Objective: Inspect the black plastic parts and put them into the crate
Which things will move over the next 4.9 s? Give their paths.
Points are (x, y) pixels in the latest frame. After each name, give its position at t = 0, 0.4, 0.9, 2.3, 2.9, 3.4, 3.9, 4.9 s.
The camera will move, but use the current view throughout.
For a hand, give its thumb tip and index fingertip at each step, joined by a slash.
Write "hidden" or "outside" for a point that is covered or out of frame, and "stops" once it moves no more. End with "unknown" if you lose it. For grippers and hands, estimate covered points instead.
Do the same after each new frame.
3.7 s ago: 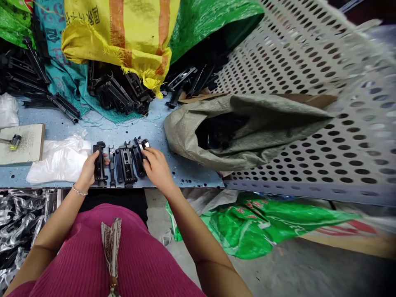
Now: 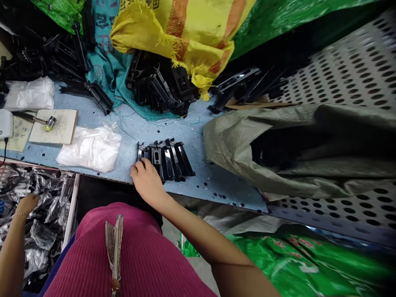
black plastic part: (157, 161) (157, 161) (157, 161) (133, 164) (143, 140) (129, 140) (117, 156) hidden
black plastic part: (144, 157) (127, 163) (125, 157) hidden hidden hidden hidden hidden
right hand: (133, 173)/(130, 168) (132, 167)/(131, 156) (128, 164)/(125, 166) (137, 155)/(125, 152) (142, 149)/(138, 148) (126, 150)/(122, 153) (118, 167)/(116, 173) (162, 164)/(164, 165)

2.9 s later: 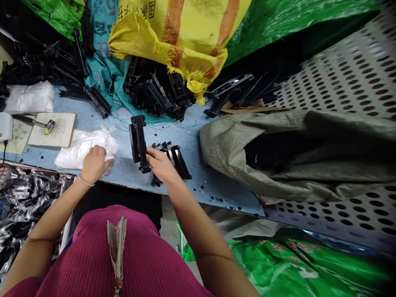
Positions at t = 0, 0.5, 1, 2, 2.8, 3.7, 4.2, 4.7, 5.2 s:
black plastic part: (182, 163) (182, 163) (182, 163) (182, 163) (182, 163) (182, 163) (182, 163) (180, 162) (138, 150)
black plastic part: (174, 161) (174, 161) (174, 161) (174, 161) (174, 161) (174, 161) (174, 161) (172, 164) (130, 152)
black plastic part: (166, 153) (166, 153) (166, 153) (162, 163) (131, 143) (114, 168) (86, 174) hidden hidden
black plastic part: (139, 144) (126, 144) (114, 159) hidden hidden hidden hidden hidden hidden
left hand: (105, 154)/(104, 155) (98, 156)/(97, 156) (105, 178)/(120, 162) (51, 187)/(43, 195) (107, 157)/(97, 154) (90, 158)/(97, 141) (86, 203)/(94, 190) unknown
right hand: (139, 152)/(135, 151) (124, 154)/(119, 156) (115, 170)/(114, 176) (159, 168)/(161, 169) (126, 154)/(123, 156) (117, 177)/(114, 179) (110, 187)/(102, 179) (179, 173)/(180, 170) (134, 161)/(133, 161)

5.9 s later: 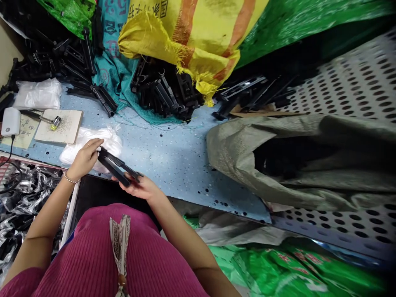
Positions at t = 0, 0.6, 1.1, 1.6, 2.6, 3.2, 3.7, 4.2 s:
black plastic part: (121, 165) (102, 155) hidden hidden hidden hidden hidden hidden
black plastic part: (113, 169) (95, 161) hidden hidden hidden hidden hidden hidden
black plastic part: hidden hidden hidden hidden (147, 146) (149, 141) (173, 131) (170, 134)
left hand: (98, 153)/(107, 142) (113, 185)/(126, 173) (28, 187)/(31, 190) (45, 170)/(44, 175) (156, 138)/(149, 142) (160, 140)/(156, 136) unknown
right hand: (126, 174)/(121, 177) (115, 171)/(118, 166) (112, 180)/(112, 179) (121, 174)/(120, 173) (156, 132)/(153, 132) (150, 158)/(144, 166) (169, 144)/(160, 158) (175, 147)/(162, 157)

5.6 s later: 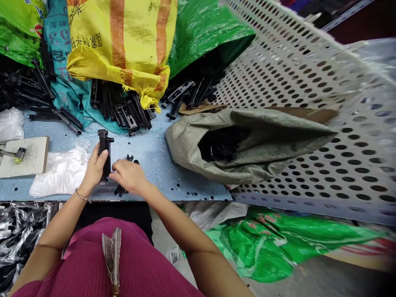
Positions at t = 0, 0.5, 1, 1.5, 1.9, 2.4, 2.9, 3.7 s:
black plastic part: (105, 155) (117, 173) (120, 182) stops
black plastic part: (130, 117) (134, 107) (103, 145) (100, 153) (104, 174) hidden hidden (112, 179)
black plastic part: hidden hidden (137, 118) (137, 118) (133, 136) (111, 154) (104, 159) (100, 177)
black plastic part: hidden hidden hidden (132, 116) (132, 116) (132, 116) (132, 116) (125, 124)
left hand: (108, 151)/(108, 142) (114, 171)/(111, 166) (102, 141)/(108, 137) (105, 146)/(106, 142) (104, 168)/(97, 160) unknown
right hand: (110, 165)/(113, 169) (129, 125)/(133, 118) (119, 149)/(116, 152) (108, 166)/(111, 168) (134, 134)/(137, 133) (121, 152)/(120, 160) (108, 176)/(111, 172) (130, 128)/(125, 136)

